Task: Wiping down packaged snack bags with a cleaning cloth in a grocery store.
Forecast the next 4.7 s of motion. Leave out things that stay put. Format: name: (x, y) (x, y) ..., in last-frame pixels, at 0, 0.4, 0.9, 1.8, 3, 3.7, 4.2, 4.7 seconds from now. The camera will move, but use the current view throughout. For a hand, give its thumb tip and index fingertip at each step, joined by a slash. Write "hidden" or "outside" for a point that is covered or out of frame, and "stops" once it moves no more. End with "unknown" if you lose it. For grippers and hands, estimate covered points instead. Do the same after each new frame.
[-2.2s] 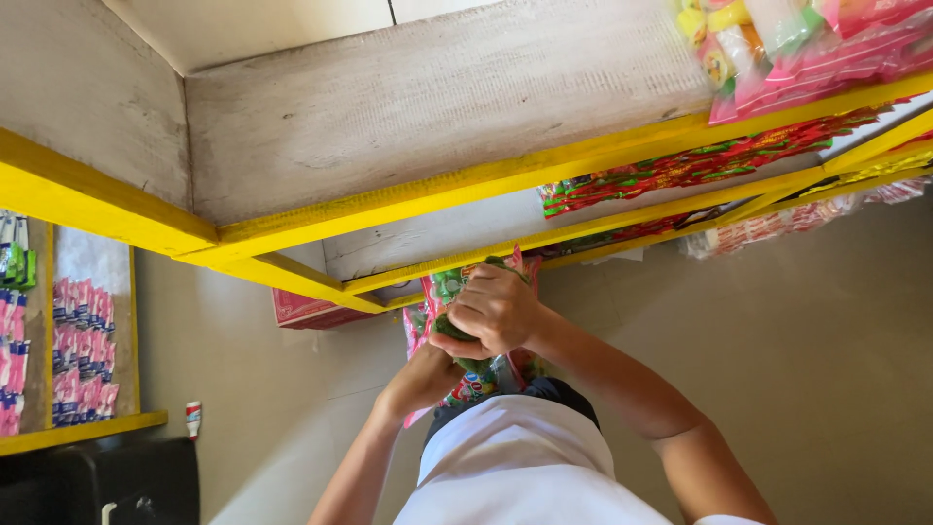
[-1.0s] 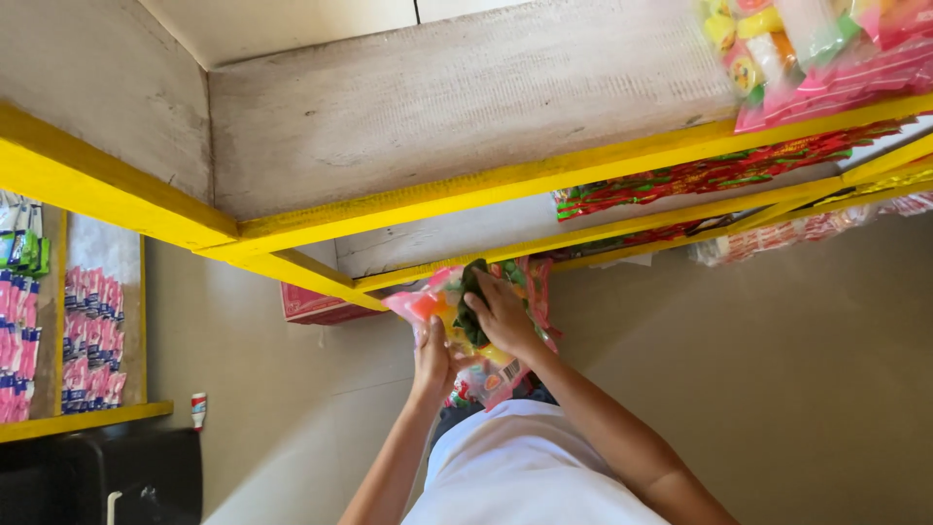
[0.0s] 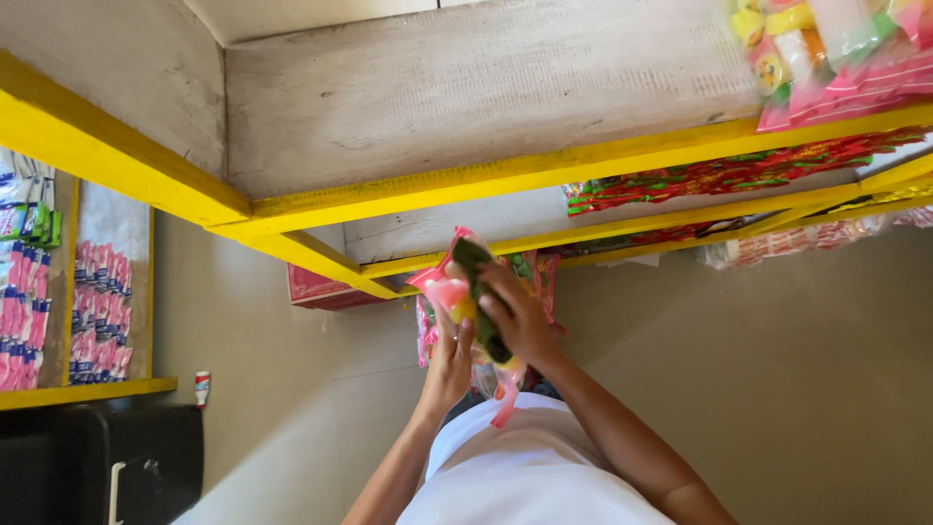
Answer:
pink-edged bag of jelly cups: (466, 318) (487, 326) (493, 335) (493, 333) (508, 323) (475, 359) (471, 346) (473, 339)
dark green cleaning cloth: (481, 296) (513, 275) (508, 303) (513, 304) (532, 295) (505, 354) (542, 323) (545, 316)
left hand: (473, 315)/(436, 283) (490, 330)/(461, 297) (498, 364)/(480, 311) (502, 333)/(485, 304) (489, 319)/(499, 317) (477, 356)/(478, 345) (464, 356)/(467, 343) (407, 357)/(414, 352)
right hand: (482, 297)/(478, 274) (525, 261)/(507, 241) (488, 283)/(479, 264) (482, 282)/(493, 280) (543, 264)/(531, 258) (490, 360)/(492, 329) (527, 332)/(530, 307) (526, 311)/(533, 295)

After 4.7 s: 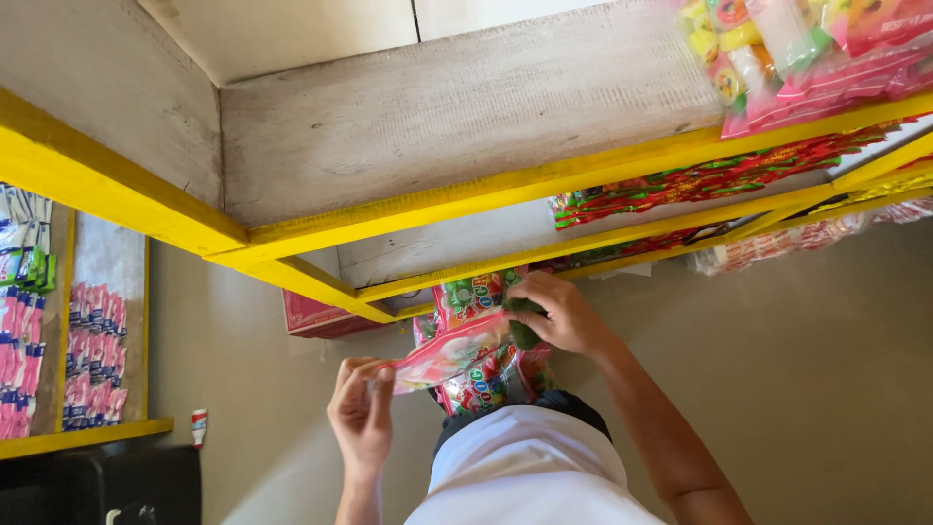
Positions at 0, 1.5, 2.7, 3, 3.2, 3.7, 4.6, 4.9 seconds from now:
pink-edged bag of jelly cups: (455, 350) (457, 325) (472, 340) (465, 333) (458, 333) (484, 332) (462, 326) (460, 331)
dark green cleaning cloth: (523, 321) (490, 311) (494, 317) (503, 299) (480, 310) (544, 284) (520, 280) (553, 259)
left hand: (391, 372)/(398, 368) (464, 344)/(458, 344) (487, 377)/(492, 374) (472, 368)/(471, 361) (467, 367)/(463, 365) (480, 368)/(479, 357) (460, 363)/(460, 345) (463, 360)/(469, 335)
right hand: (506, 318)/(510, 302) (507, 287)/(495, 257) (480, 285)/(459, 273) (500, 293)/(484, 287) (489, 336)/(478, 313) (554, 241)/(553, 241) (531, 263)/(539, 261) (531, 246)/(550, 247)

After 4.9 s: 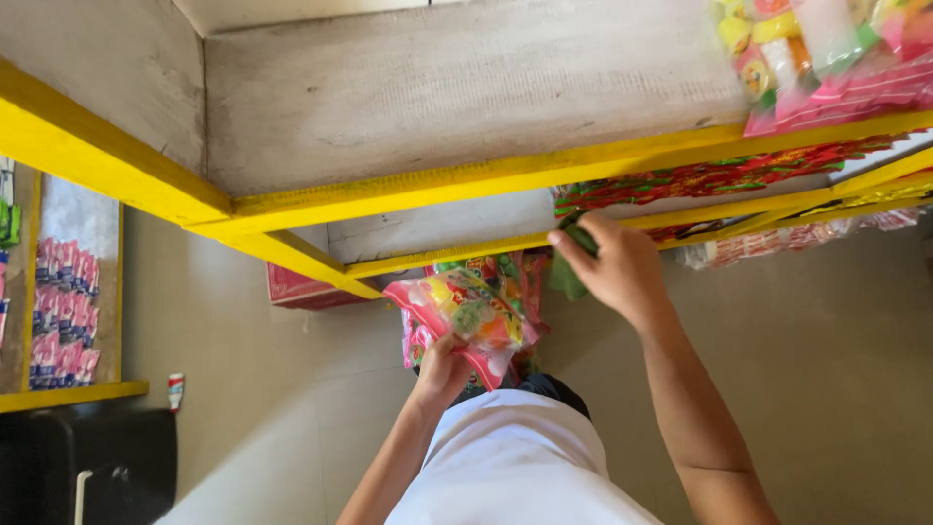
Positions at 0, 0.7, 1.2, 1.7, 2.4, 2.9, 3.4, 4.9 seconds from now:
pink-edged bag of jelly cups: (462, 318) (451, 323) (442, 313) (451, 314) (452, 329) (435, 331) (449, 311) (431, 365)
dark green cleaning cloth: (571, 257) (456, 304) (480, 320) (492, 278) (501, 290) (508, 290) (522, 283) (470, 349)
left hand: (463, 348)/(471, 323) (469, 360)/(471, 358) (448, 359)/(444, 339) (454, 372)/(464, 346) (439, 392)/(441, 379) (391, 326)/(398, 318) (423, 325)/(414, 310) (439, 376)/(435, 350)
right hand: (551, 240)/(570, 244) (457, 303)/(439, 267) (489, 315)/(466, 285) (487, 288)/(483, 254) (482, 268)/(468, 271) (486, 284)/(496, 286) (515, 287)/(513, 292) (468, 352)/(455, 323)

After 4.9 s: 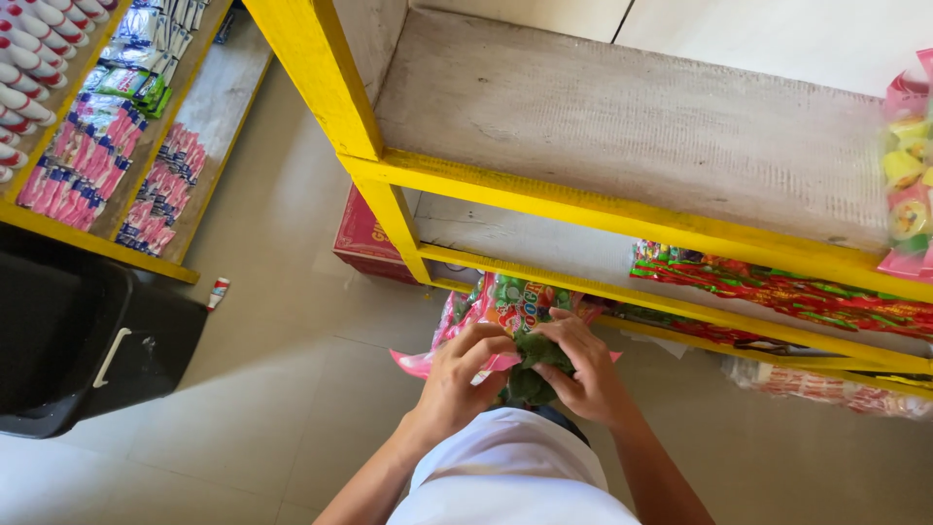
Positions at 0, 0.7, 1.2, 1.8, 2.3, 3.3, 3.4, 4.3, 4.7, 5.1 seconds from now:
pink-edged bag of jelly cups: (499, 363) (499, 373) (498, 377) (497, 383) (500, 383) (528, 360) (534, 359) (506, 369) (518, 368) (517, 352)
dark green cleaning cloth: (536, 365) (555, 369) (543, 381) (568, 386) (572, 393) (577, 376) (570, 367) (554, 375) (580, 363) (584, 386)
left hand: (503, 375)/(514, 350) (532, 378)/(531, 363) (518, 388)/(529, 374) (541, 394)/(552, 378) (544, 396)/(553, 387) (515, 388)/(523, 371) (541, 382)/(549, 354) (527, 369)/(518, 369) (531, 372)/(517, 375) (487, 319)/(479, 315)
right hand: (533, 367)/(532, 335) (551, 383)/(550, 346) (527, 397)/(526, 363) (544, 399)/(545, 368) (564, 399)/(564, 369) (559, 381)/(571, 348) (560, 371)/(565, 339) (547, 373)/(543, 342) (581, 373)/(572, 343) (577, 386)/(575, 363)

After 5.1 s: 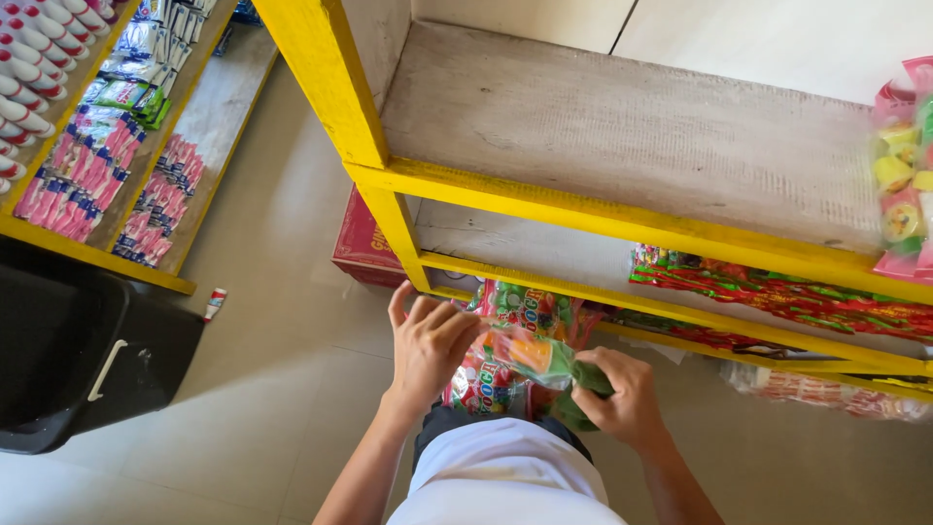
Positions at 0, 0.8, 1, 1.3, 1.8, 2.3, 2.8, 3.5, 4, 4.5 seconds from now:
pink-edged bag of jelly cups: (518, 354) (493, 334) (485, 328) (484, 323) (477, 306) (484, 328) (505, 336) (493, 326) (511, 329) (523, 356)
dark green cleaning cloth: (583, 388) (490, 402) (501, 401) (559, 355) (495, 322) (519, 300) (537, 278) (493, 311) (568, 288) (591, 293)
left hand: (488, 322)/(479, 318) (475, 320)/(492, 335) (470, 320)/(489, 324) (476, 332)/(480, 314) (476, 338)/(490, 324) (492, 372)/(501, 327) (493, 375)/(502, 348) (492, 376)/(482, 315) (484, 388)/(506, 359) (488, 417)/(509, 345)
right hand: (576, 389)/(574, 365) (490, 414)/(494, 397) (499, 416)/(499, 395) (562, 356)/(552, 300) (495, 357)/(481, 320) (522, 312)/(516, 280) (542, 277)/(533, 254) (498, 336)/(486, 321) (573, 283)/(588, 247) (590, 269)/(588, 261)

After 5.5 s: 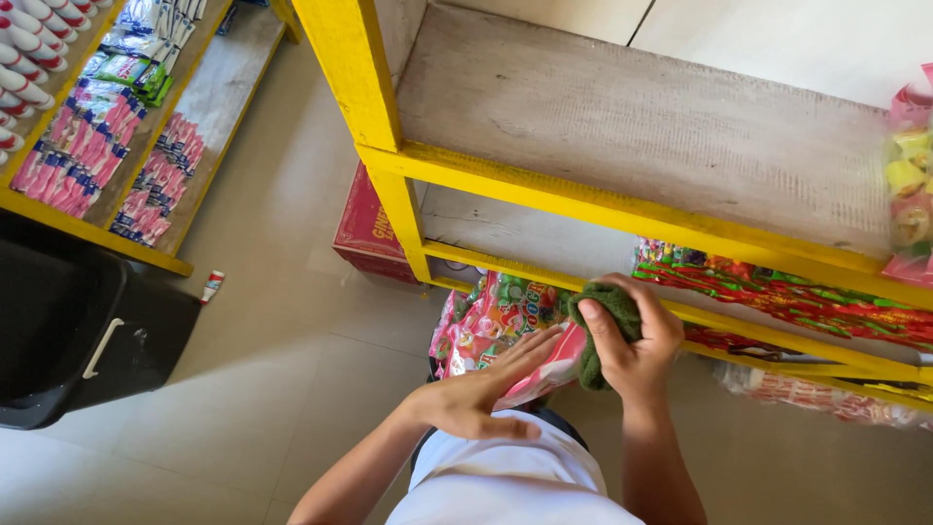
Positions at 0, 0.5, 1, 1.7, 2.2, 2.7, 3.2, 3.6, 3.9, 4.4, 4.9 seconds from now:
pink-edged bag of jelly cups: (542, 369) (544, 358) (531, 363) (458, 312) (475, 313) (492, 341) (506, 351) (498, 331) (518, 370) (533, 371) (520, 355)
dark green cleaning cloth: (606, 321) (594, 307) (577, 301) (485, 357) (489, 328) (506, 308) (524, 304) (518, 355) (550, 303) (575, 304) (543, 325)
left hand: (533, 434)/(560, 338) (535, 380)/(561, 342) (529, 367)/(509, 401) (444, 304)/(451, 334) (469, 313)/(486, 323) (484, 315)/(501, 329) (499, 326)/(510, 350) (484, 322)/(506, 325) (512, 346)/(508, 376) (536, 373)/(518, 403) (533, 388)/(533, 399)
right hand: (585, 304)/(599, 286) (576, 281)/(584, 269) (559, 278)/(564, 263) (484, 352)/(480, 320) (489, 323)/(490, 295) (502, 290)/(505, 265) (526, 289)/(524, 265) (518, 351)/(523, 324) (549, 287)/(554, 257) (540, 296)/(557, 276) (519, 328)/(518, 306)

